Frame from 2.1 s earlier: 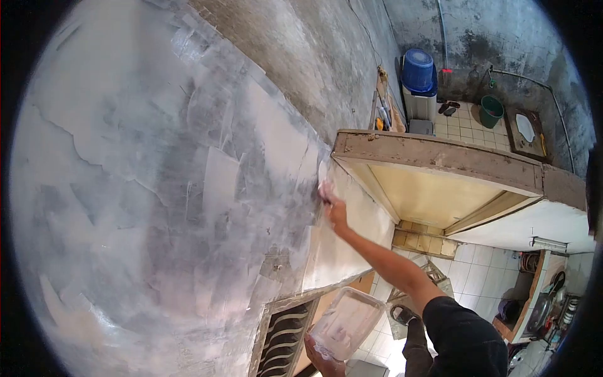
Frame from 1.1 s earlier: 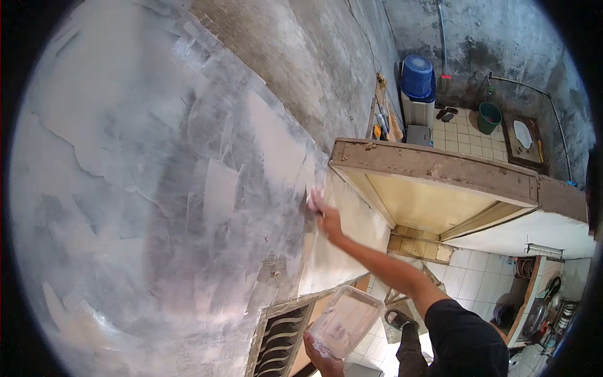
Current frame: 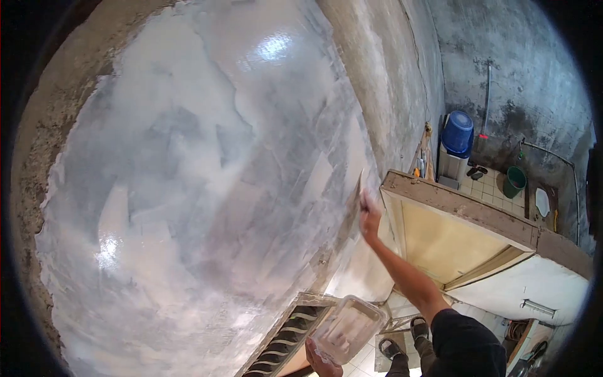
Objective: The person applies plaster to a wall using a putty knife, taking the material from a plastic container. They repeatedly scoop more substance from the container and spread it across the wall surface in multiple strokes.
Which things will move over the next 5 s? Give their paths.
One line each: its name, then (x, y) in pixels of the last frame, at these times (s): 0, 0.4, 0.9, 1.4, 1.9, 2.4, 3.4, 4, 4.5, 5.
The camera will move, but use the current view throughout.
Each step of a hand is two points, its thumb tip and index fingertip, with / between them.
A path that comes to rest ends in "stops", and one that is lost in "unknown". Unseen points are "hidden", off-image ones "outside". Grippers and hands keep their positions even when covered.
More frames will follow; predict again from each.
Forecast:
putty knife: (365, 194) (361, 209) (340, 232) (300, 251) (302, 271) (367, 334) outside (354, 285) (340, 293) (335, 298)
clear plastic plaster container: (348, 330) (339, 331) (328, 335) (319, 342) (320, 347) (305, 365) outside outside outside (320, 369)
left hand: (311, 345)/(312, 336) (299, 344)/(308, 332) (286, 349)/(293, 336) (276, 354)/(287, 340) (275, 361)/(287, 348) (269, 371)/(275, 362) (273, 373)/(285, 366) outside/(270, 374) outside/(278, 373) (283, 367)/(289, 360)
right hand: (364, 211)/(365, 193) (363, 228)/(359, 208) (349, 245)/(340, 231) (312, 256)/(305, 242) (313, 285)/(305, 270) (382, 334)/(376, 328) outside (356, 291)/(355, 285) (344, 300)/(341, 293) (342, 305)/(339, 296)

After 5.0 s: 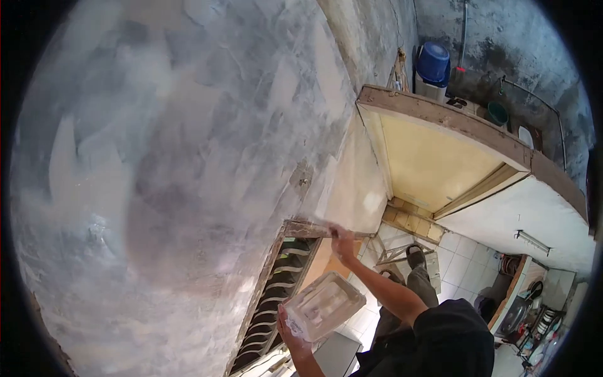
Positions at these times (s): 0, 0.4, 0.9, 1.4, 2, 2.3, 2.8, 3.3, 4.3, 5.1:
putty knife: (325, 224) (316, 230) (321, 210) (299, 227) (310, 228) (324, 227) (338, 215) (313, 220) (300, 223) (290, 228)
clear plastic plaster container: (323, 307) (326, 300) (325, 303) (329, 301) (334, 301) (336, 301) (335, 304) (335, 310) (334, 313) (329, 313)
left hand: (282, 312)/(287, 302) (284, 305)/(291, 295) (282, 307)/(292, 296) (285, 305)/(296, 294) unknown
right hand: (333, 232)/(329, 222) (323, 239)/(318, 226) (329, 221)/(326, 209) (308, 239)/(303, 225) (323, 242)/(316, 230) (325, 230)/(324, 219) (339, 223)/(339, 219) (314, 237)/(315, 224) (306, 244)/(306, 226) (302, 236)/(301, 230)

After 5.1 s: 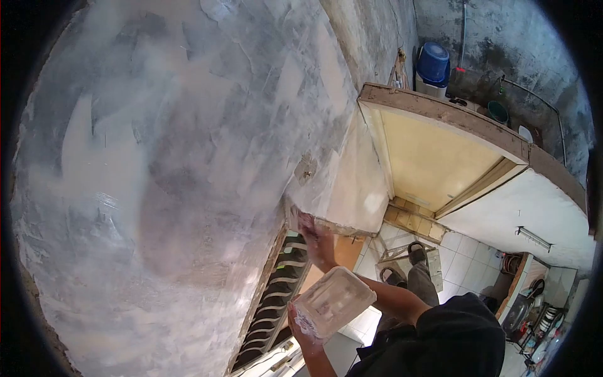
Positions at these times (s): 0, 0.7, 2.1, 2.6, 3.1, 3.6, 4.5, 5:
putty knife: (295, 218) (326, 209) (300, 188) (299, 184) (336, 178) (325, 185) (352, 308) (356, 282)
clear plastic plaster container: (334, 303) (330, 304) (329, 309) (328, 310) (331, 307) (337, 300) (354, 290) (344, 289)
left hand: (288, 308)/(299, 298) (284, 309)/(294, 299) (283, 317)/(295, 306) (282, 319)/(294, 305) (284, 319)/(295, 307) (292, 311)/(304, 301) (304, 286)/(315, 276) (292, 294)/(305, 284)
right hand: (307, 226)/(305, 220) (331, 220)/(324, 200) (310, 210)/(305, 186) (302, 205)/(302, 188) (337, 189)/(331, 176) (340, 197)/(329, 183) (367, 299)/(355, 293) (366, 285)/(354, 276)

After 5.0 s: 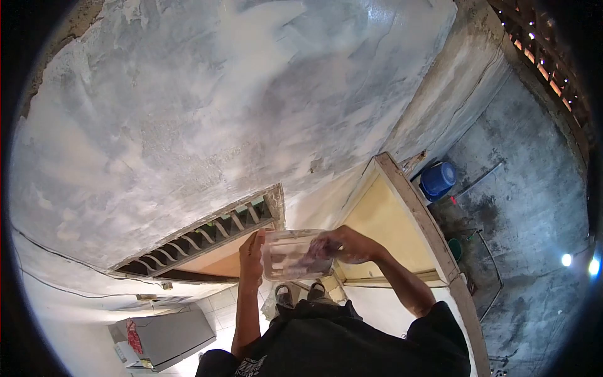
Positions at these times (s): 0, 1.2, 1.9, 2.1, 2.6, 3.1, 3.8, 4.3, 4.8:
putty knife: (318, 251) (331, 172) (338, 177) (330, 174) (327, 169) (323, 179) (328, 180) (324, 176) (333, 175)
clear plastic plaster container: (296, 255) (274, 256) (275, 259) (274, 261) (281, 257) (266, 262) (268, 268) (282, 273) (283, 272)
left hand: (260, 233)/(270, 235) (235, 249)/(243, 245) (237, 251)/(245, 249) (236, 254)/(244, 252) (244, 247)/(250, 245) (228, 256)/(234, 253) (231, 260)/(235, 258) (247, 265)/(251, 259) (256, 256)/(260, 256)
right hand: (324, 256)/(318, 247) (338, 167)/(332, 168) (339, 179)/(337, 179) (330, 175)/(327, 175) (331, 177)/(330, 170) (324, 186)/(325, 177) (333, 194)/(331, 181) (323, 192)/(322, 178) (328, 192)/(331, 178)

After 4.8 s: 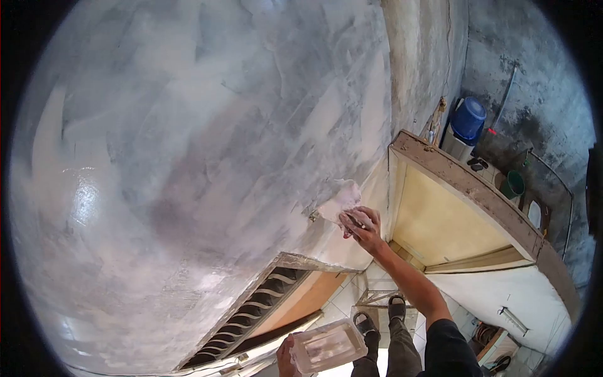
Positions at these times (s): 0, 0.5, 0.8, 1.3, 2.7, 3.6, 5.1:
putty knife: (343, 208) (345, 222) (318, 241) (323, 235) (344, 211) (335, 216) (329, 344)
clear plastic plaster container: (327, 346) (327, 346) (327, 347) (313, 353) (283, 362) (301, 363) (327, 361)
left hand: (289, 342)/(295, 336) (288, 337)/(296, 334) (287, 337)/(299, 334) (273, 343)/(284, 339) (240, 357)/(247, 352) (257, 359)/(269, 351) (280, 348)/(290, 341)
right hand: (347, 230)/(340, 216) (350, 241)/(341, 224) (325, 256)/(318, 241) (323, 241)/(327, 236) (346, 223)/(346, 214) (342, 232)/(338, 219) (352, 340)/(341, 337)

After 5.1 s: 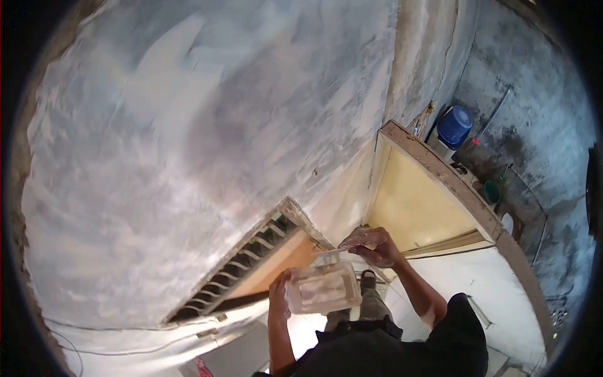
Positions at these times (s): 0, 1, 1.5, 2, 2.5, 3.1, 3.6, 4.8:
putty knife: (335, 252) (317, 284) (334, 257) (313, 151) (294, 176) (316, 168) (349, 154) (294, 207)
clear plastic plaster container: (323, 287) (271, 253) (256, 257) (247, 279) (242, 282) (244, 289) (254, 286) (271, 279)
left hand: (284, 274)/(292, 270) (235, 265)/(245, 266) (226, 279)/(234, 274) (219, 300)/(220, 293) (212, 304)/(213, 296) (216, 309)/(216, 302) (224, 305)/(222, 298) (235, 298)/(235, 289)
right hand: (352, 249)/(345, 244) (334, 292)/(325, 282) (343, 259)/(343, 258) (313, 164)/(315, 151) (296, 192)/(299, 180) (318, 182)/(318, 169) (350, 170)/(353, 157) (296, 216)/(297, 207)

